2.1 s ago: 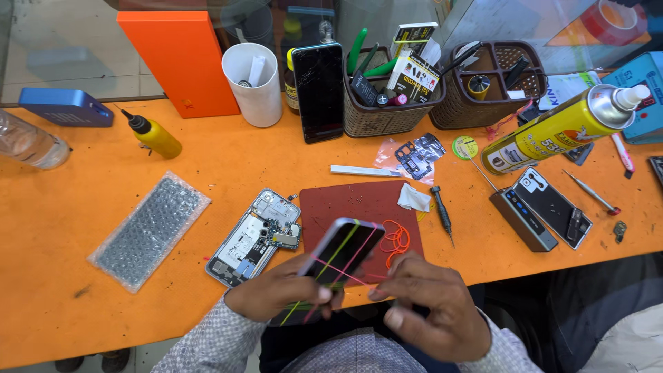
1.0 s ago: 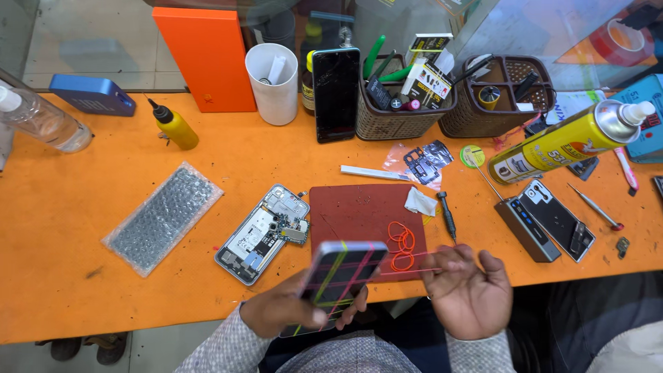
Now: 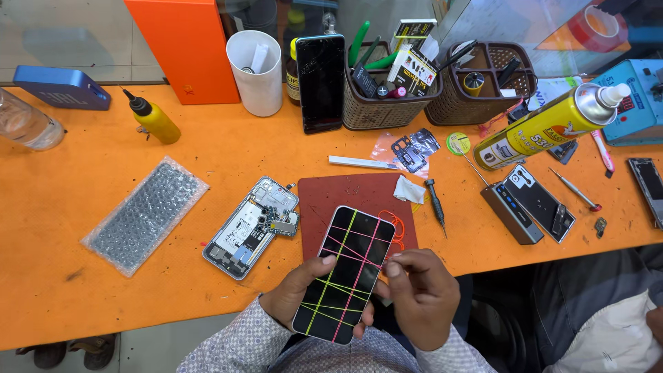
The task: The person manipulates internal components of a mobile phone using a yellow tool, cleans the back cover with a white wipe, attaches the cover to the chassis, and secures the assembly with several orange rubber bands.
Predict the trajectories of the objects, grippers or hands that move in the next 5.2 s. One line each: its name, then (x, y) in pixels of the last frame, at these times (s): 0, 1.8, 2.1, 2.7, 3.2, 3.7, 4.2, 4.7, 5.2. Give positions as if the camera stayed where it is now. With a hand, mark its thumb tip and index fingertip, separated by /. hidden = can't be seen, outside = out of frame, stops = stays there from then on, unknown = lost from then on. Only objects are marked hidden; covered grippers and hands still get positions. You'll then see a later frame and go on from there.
black-screen phone wrapped in rubber bands: (344, 275) (598, 170) (599, 173) (603, 185) hidden hidden hidden hidden hidden
open phone chassis: (250, 229) (250, 229) (250, 229) (262, 221) (258, 227) (289, 262) (283, 256) (291, 256) (357, 253)
phone motherboard with cameras: (279, 222) (279, 222) (279, 222) (282, 225) (337, 224) (337, 224) (337, 224) (342, 227) (415, 236)
bunch of orange rubber bands: (393, 229) (393, 229) (393, 229) (393, 229) (390, 228) (395, 241) (452, 196) (463, 195) (463, 195)
left hand: (329, 251)/(378, 268) (312, 303)/(317, 286) (268, 267)/(242, 240) (268, 254)/(231, 209) (273, 255)/(227, 225) (287, 272)/(288, 255) (285, 267)/(282, 245) (289, 271)/(289, 252) (354, 272)/(335, 253)
right hand: (390, 268)/(395, 259) (609, 168)/(611, 160) (599, 216)/(596, 206) (289, 237)/(299, 215) (378, 235)/(383, 212) (404, 250)/(403, 239) (449, 201)/(458, 186) (360, 237)/(366, 234) (434, 244)/(432, 238)

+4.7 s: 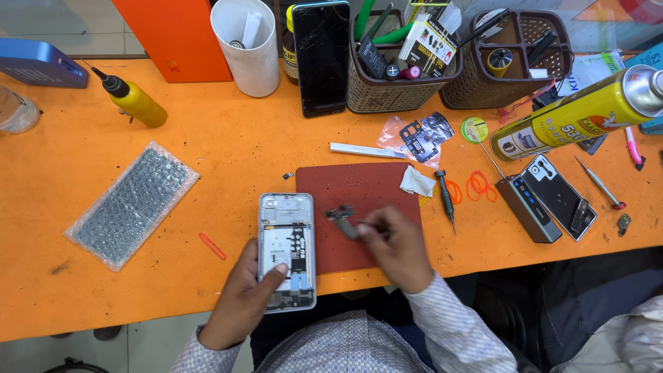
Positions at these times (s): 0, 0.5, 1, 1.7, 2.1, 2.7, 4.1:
open phone chassis: (287, 252) (358, 251) (357, 247) (355, 235) (355, 236) (355, 234) (347, 234)
phone motherboard with cameras: (343, 220) (420, 231) (392, 213) (376, 210) (374, 212) (373, 208) (369, 207)
left hand: (286, 266)/(286, 245) (354, 268)/(334, 248) (358, 234)/(349, 206) (350, 223)/(346, 213) (347, 225)/(344, 214) (354, 228)/(351, 214) (360, 240)/(366, 217)
right hand: (362, 230)/(368, 226) (439, 238)/(438, 231) (415, 217)/(412, 212) (399, 212)/(394, 210) (396, 213)/(392, 211) (388, 229)/(393, 209) (388, 189)/(388, 194)

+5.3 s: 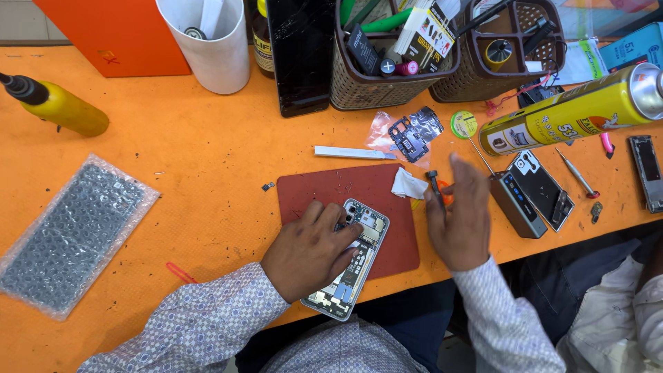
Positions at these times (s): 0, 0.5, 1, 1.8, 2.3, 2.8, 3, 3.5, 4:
open phone chassis: (348, 260) (353, 261) (356, 260) (348, 253) (358, 251) (357, 251) (357, 250) (349, 246) (347, 239)
dark gray precision screwdriver: (436, 193) (436, 193) (436, 193) (436, 193) (448, 190) (471, 190) (484, 184) (467, 200) (458, 200)
left hand: (356, 255)/(357, 229) (353, 258)/(358, 230) (365, 262)/(361, 225) (369, 297)/(362, 226) (361, 299)/(363, 233) (367, 289)/(365, 228) (371, 280)/(367, 224) (365, 273)/(359, 220) (363, 270)/(359, 220)
right hand: (434, 202)/(454, 176) (380, 254)/(375, 228) (382, 256)/(376, 228) (493, 218)/(502, 192) (441, 197)/(453, 192) (473, 190)/(483, 160) (477, 186)/(471, 176) (447, 200)/(483, 178) (439, 197)/(463, 182)

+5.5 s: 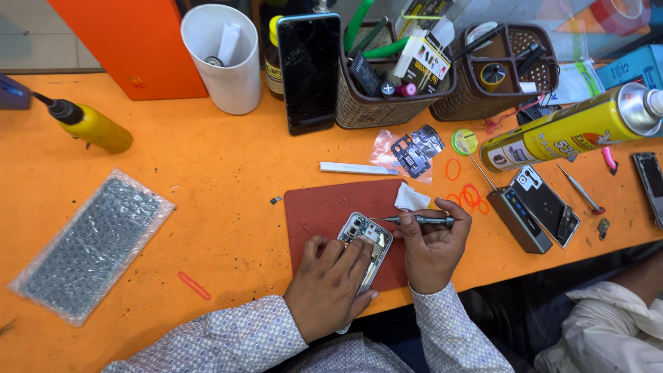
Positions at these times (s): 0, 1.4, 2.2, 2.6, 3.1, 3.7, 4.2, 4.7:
dark gray precision screwdriver: (420, 220) (365, 219) (421, 224) (417, 231) (416, 223) (414, 222) (375, 218) (380, 220)
right hand: (406, 216)/(436, 201) (380, 242)/(383, 232) (407, 224)/(438, 204) (402, 231)/(430, 213) (402, 221)/(430, 205) (400, 220)/(426, 206) (376, 234)/(382, 209) (366, 228)/(380, 211)

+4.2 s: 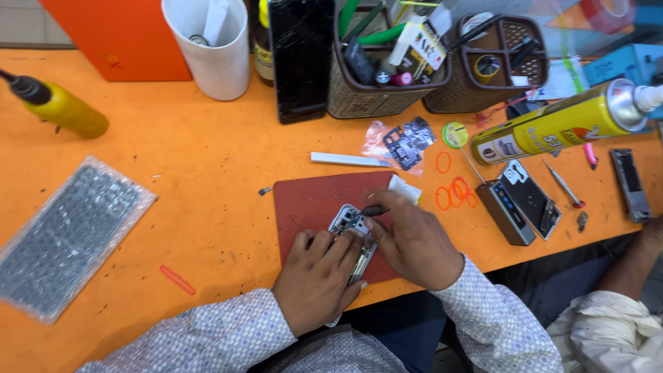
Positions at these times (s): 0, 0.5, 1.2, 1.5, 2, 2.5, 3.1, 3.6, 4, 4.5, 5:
open phone chassis: (342, 259) (337, 255) (328, 251) (336, 252) (341, 252) (344, 260) (336, 262) stops
dark gray precision screwdriver: (370, 211) (373, 213) (422, 203) (423, 241) (388, 268) (395, 268) (430, 229) (437, 220) stops
tiny front camera module: (264, 191) (264, 191) (264, 191) (264, 191) (264, 191) (264, 191) (270, 190) (270, 187) (277, 188) (350, 236) (350, 231)
left hand: (363, 289)/(358, 237) (367, 290)/(358, 240) (351, 285)/(361, 230) (358, 290)/(362, 235) (365, 286)/(365, 235) (349, 237)/(345, 220) (270, 198)/(255, 184) (268, 195)/(255, 194) (275, 195)/(262, 194) (339, 236)/(343, 236) (342, 232)/(347, 232)
right hand: (370, 227)/(376, 202) (358, 222)/(373, 204) (396, 218)/(420, 181) (410, 238)/(413, 230) (385, 263)/(379, 236) (385, 254)/(390, 237) (416, 229)/(428, 216) (429, 222)/(439, 210) (432, 224)/(448, 212) (355, 249)/(365, 238) (345, 246)/(354, 232)

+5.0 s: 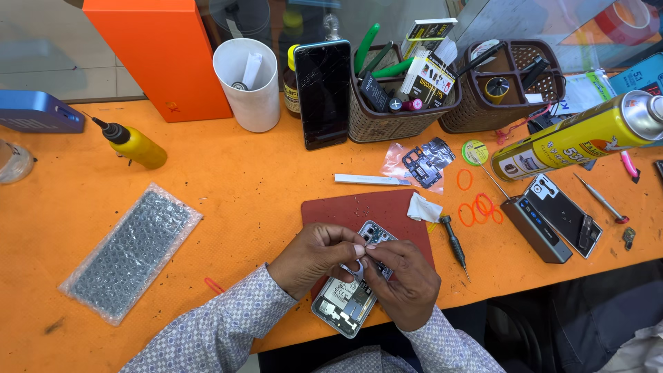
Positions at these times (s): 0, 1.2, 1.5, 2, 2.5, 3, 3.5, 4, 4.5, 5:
tiny front camera module: (367, 249) (389, 237) (386, 237) hidden hidden hidden hidden hidden hidden hidden
left hand: (359, 249)/(365, 250) (352, 236)/(358, 232) (351, 235)/(357, 231) (351, 235)/(357, 231) (352, 235)/(357, 232) (355, 250)/(348, 245) (358, 255)/(347, 248) stops
right hand: (362, 263)/(370, 249) (394, 248)/(391, 238) (391, 253)/(387, 237) (392, 258)/(380, 234) (391, 259)/(379, 237) (393, 254)/(389, 240) (391, 271)/(381, 253) (382, 273)/(374, 253) stops

